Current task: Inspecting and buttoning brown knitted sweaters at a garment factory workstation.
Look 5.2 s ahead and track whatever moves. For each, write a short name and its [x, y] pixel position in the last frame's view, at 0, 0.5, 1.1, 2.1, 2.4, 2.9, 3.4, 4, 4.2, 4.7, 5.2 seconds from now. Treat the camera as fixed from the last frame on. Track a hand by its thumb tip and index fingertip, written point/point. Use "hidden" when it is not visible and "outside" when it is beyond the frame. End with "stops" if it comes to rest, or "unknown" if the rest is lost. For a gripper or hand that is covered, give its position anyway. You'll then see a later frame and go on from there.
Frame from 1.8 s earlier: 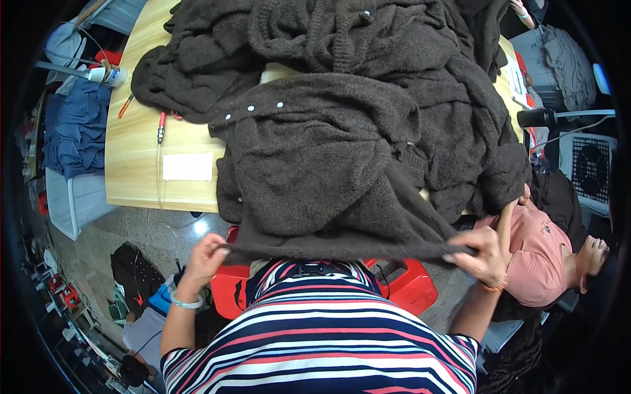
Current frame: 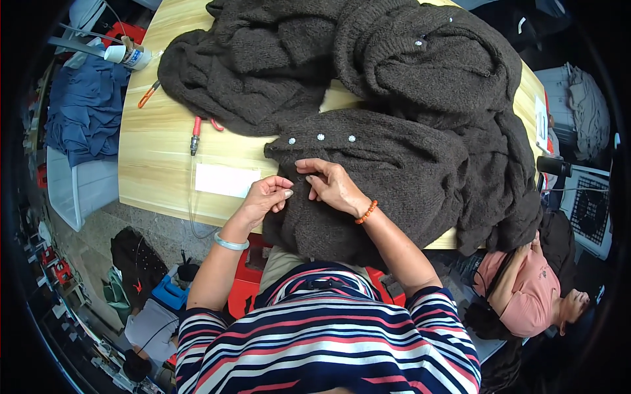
dark brown knitted cardigan with silver buttons: [363, 185] [360, 185] [359, 185] [356, 182] [356, 182] [357, 180] [360, 180] [345, 194] [341, 197] [343, 202] [336, 201]
red air blow gun with hose: [198, 130] [198, 130] [198, 130] [198, 130] [198, 130] [198, 130] [196, 137] [203, 287] [252, 313] [279, 317] [262, 308]
left hand: [290, 194]/[291, 184] [291, 193]/[288, 188] [202, 163]/[179, 154] [202, 171]/[183, 161] [222, 162]/[211, 157] [273, 145]/[276, 152] [205, 166]/[187, 157] [229, 292]/[231, 290] [264, 309]/[268, 308] [292, 312]/[297, 311] [279, 289]/[276, 288]
right hand: [311, 178]/[299, 163] [299, 198]/[301, 190] [312, 198]/[315, 192] [314, 195]/[315, 189] [315, 195]/[315, 189] [315, 197]/[314, 192] [323, 200]/[323, 196] [329, 190]/[327, 188] [328, 186]/[328, 183] [326, 181]/[328, 179] [327, 204]/[324, 197]

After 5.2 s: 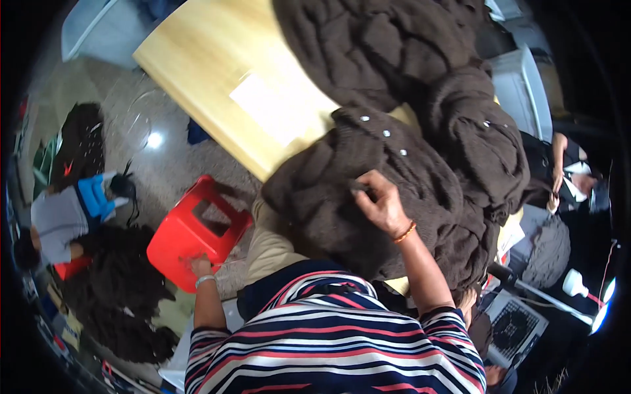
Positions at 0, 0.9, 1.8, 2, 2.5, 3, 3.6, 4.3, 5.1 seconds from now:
dark brown knitted cardigan with silver buttons: [367, 195] [407, 197] [407, 206] [407, 207] [408, 205] [408, 211] [396, 209] [398, 206] [402, 209]
left hand: [212, 251]/[209, 248] [345, 138]/[350, 125] [347, 173]/[349, 170] [342, 173]/[343, 173] [348, 165]/[350, 168] [336, 175]/[345, 164] [331, 165]/[335, 164] [342, 170]/[347, 168] [338, 171]/[339, 168]
right hand: [357, 193]/[358, 186] [365, 205]/[368, 195] [354, 199]/[362, 189] [354, 197]/[364, 184] [353, 190]/[364, 173] [356, 183]/[363, 175] [345, 183]/[346, 179] [357, 189]/[354, 176] [352, 182]/[346, 183]

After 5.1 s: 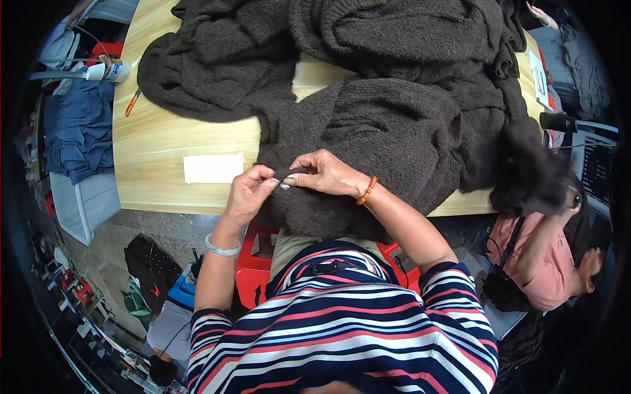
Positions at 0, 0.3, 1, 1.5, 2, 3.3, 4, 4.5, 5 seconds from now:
left hand: [275, 180]/[275, 176] [276, 175]/[272, 147] [286, 178]/[284, 173] [272, 140]/[269, 132] [275, 143]/[272, 139] [281, 166]/[284, 164] [284, 164]/[287, 160] [285, 169]/[289, 165] [283, 170]/[289, 167]
right hand: [289, 181]/[292, 181] [306, 178]/[303, 171] [299, 181]/[296, 172] [295, 178]/[292, 171] [295, 175]/[292, 168] [300, 171]/[295, 162] [303, 173]/[298, 167] stops

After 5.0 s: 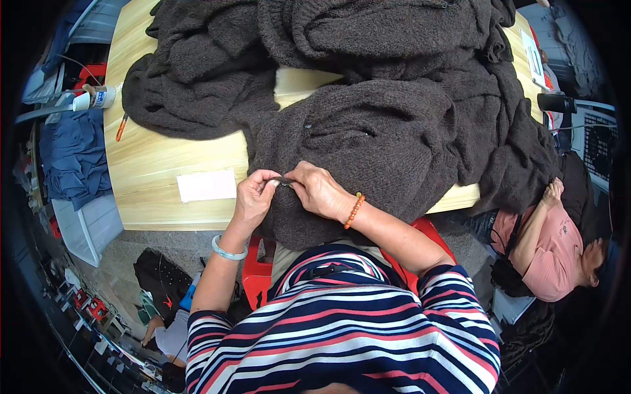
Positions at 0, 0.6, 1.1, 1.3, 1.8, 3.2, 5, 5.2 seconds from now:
left hand: [275, 182]/[279, 178] [275, 181]/[279, 178] [277, 178]/[281, 174] [277, 180]/[281, 175] [278, 181]/[280, 175] [283, 193]/[289, 183] [283, 175]/[285, 172] [284, 176]/[287, 174]

